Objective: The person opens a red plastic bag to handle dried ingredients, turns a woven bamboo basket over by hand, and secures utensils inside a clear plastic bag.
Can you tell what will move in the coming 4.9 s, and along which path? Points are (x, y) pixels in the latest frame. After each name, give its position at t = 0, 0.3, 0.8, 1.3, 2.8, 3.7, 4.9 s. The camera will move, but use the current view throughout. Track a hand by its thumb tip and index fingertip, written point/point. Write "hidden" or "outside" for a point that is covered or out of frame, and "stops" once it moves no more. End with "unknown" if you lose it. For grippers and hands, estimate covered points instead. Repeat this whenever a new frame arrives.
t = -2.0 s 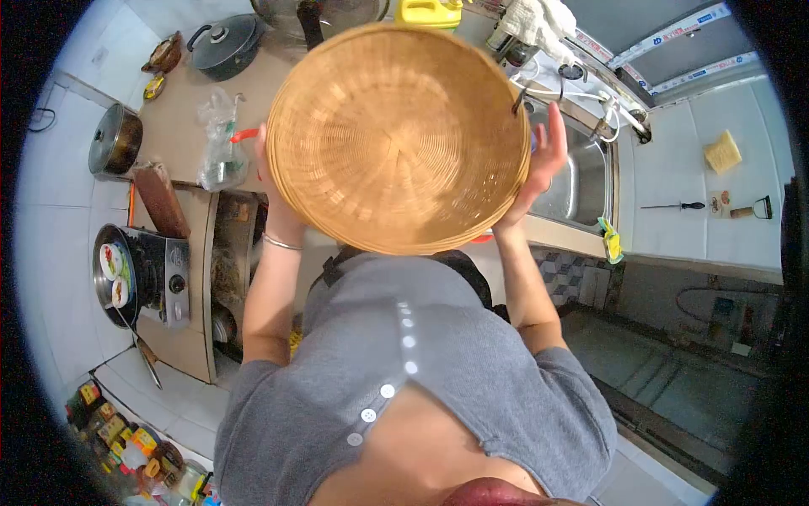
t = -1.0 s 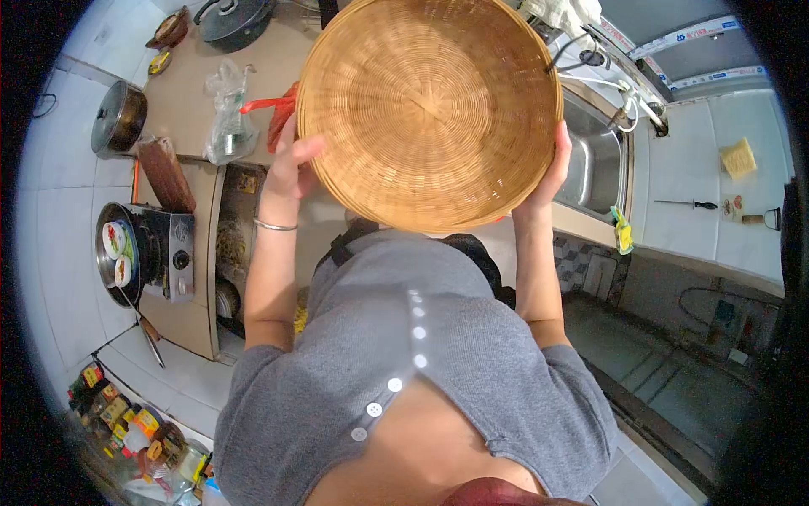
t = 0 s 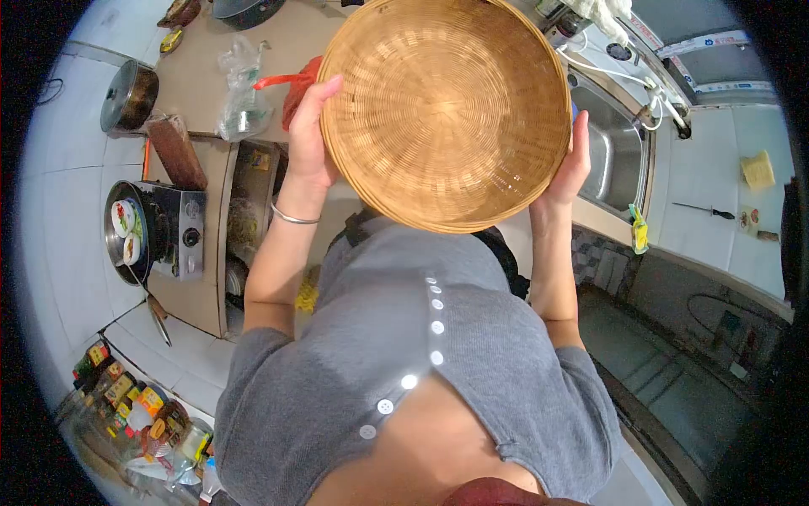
woven bamboo basket: (445, 111) (448, 111) (441, 105) (438, 109) (542, 136) (545, 125) (525, 116)
left hand: (331, 79)/(363, 69) (327, 74)/(362, 66) (359, 24)/outside (364, 19)/(366, 2) (439, 51)/(442, 47) (459, 45)/(472, 61) (387, 55)/(438, 68)
right hand: (587, 116)/(543, 87) (583, 109)/(550, 83) (560, 92)/(549, 65) unknown

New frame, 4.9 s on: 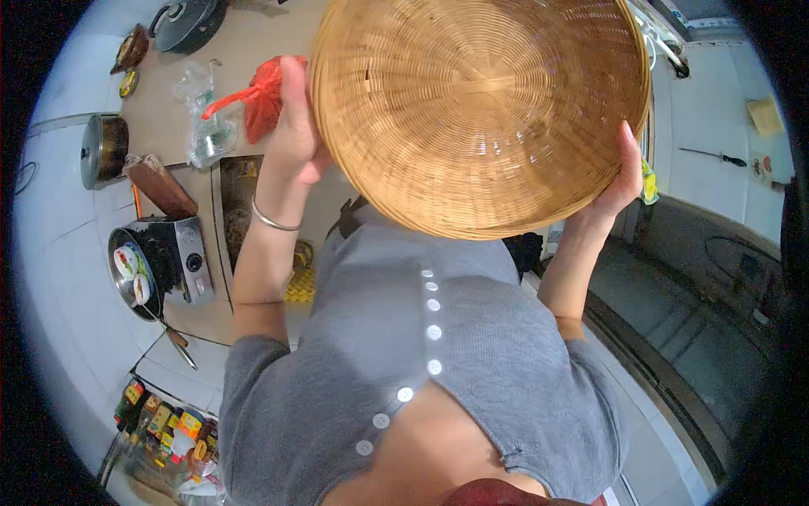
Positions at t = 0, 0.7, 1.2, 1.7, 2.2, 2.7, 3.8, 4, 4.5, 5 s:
woven bamboo basket: (479, 89) (469, 86) (486, 79) (535, 103) (494, 93) (467, 89) (443, 88) (437, 89) (433, 82) (514, 68)
left hand: (291, 66)/(364, 55) (313, 79)/(363, 69) (344, 83)/(393, 72) (499, 157)/(480, 73) (514, 160)/(514, 81) (503, 148)/(510, 88) (472, 127)/(479, 108) (480, 130)/(485, 115) (484, 120)/(476, 112) (325, 28)/(319, 27)
right hand: (626, 129)/(606, 95) (610, 118)/(589, 92) (591, 107)/(568, 78) (568, 145)/(548, 87) (552, 128)/(542, 80) (560, 120)/(527, 82) (564, 130)/(530, 86) (558, 130)/(518, 84) (555, 124)/(519, 80) (623, 139)/(603, 99)

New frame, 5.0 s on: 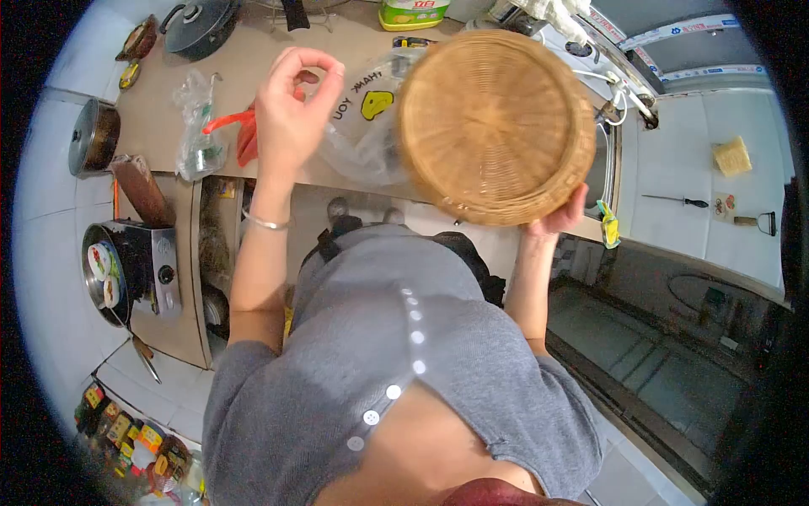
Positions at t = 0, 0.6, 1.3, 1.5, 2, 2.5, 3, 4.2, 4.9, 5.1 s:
woven bamboo basket: (496, 128) (511, 125) (296, 55) (277, 54) (180, 68) (189, 115) (184, 121) stops
clear plastic bag with utensils: (198, 128) (198, 128) (190, 124) (195, 122) (125, 181) (107, 181) (163, 100) (142, 121) (145, 136) (151, 127)
left hand: (343, 74)/(337, 71) (344, 123)/(344, 118) (211, 110)/(181, 116) (219, 112)/(185, 116) (131, 175)/(118, 169) (115, 174)/(102, 173) (189, 103)/(153, 106) (109, 106)/(114, 94) (115, 142)/(107, 125) (112, 136)/(108, 119)
right hand: (586, 191)/(571, 156) (601, 192)/(590, 159) (340, 140)/(343, 105) (308, 132)/(315, 113) (202, 120)/(195, 114) (217, 150)/(203, 141) (161, 91)/(171, 70) (129, 65)/(135, 70) (141, 78)/(140, 82) (143, 79)/(138, 66)

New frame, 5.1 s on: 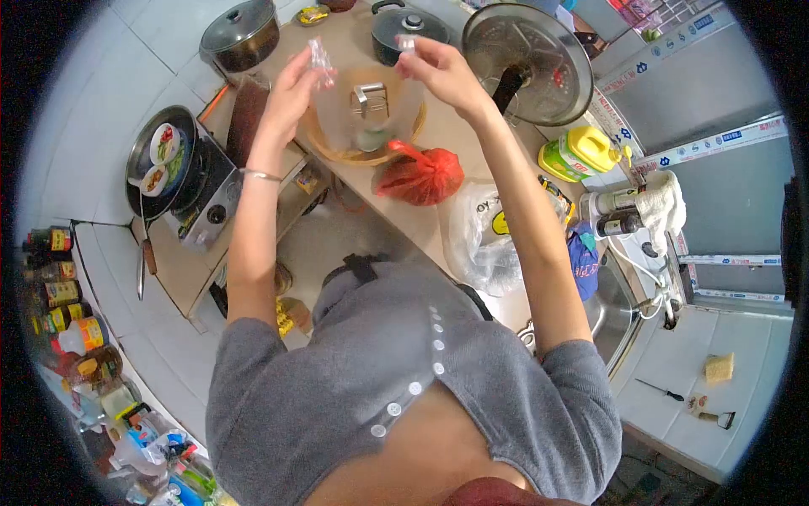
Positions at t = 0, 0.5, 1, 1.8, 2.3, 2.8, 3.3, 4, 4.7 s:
left hand: (320, 69)/(323, 49) (336, 87)/(349, 61) (359, 92)/(356, 64) (376, 82)/(382, 78) (371, 67)/(370, 57) (377, 61)/(375, 54) (386, 58)/(388, 60) (382, 64)/(388, 72) (368, 90)/(371, 82)
right hand: (401, 61)/(396, 41) (359, 121)/(350, 62) (369, 87)/(364, 58) (382, 59)/(373, 46) (372, 71)/(376, 56) (375, 68)/(382, 63) (386, 67)/(392, 65) (394, 71)/(392, 70) (388, 73)/(384, 61)

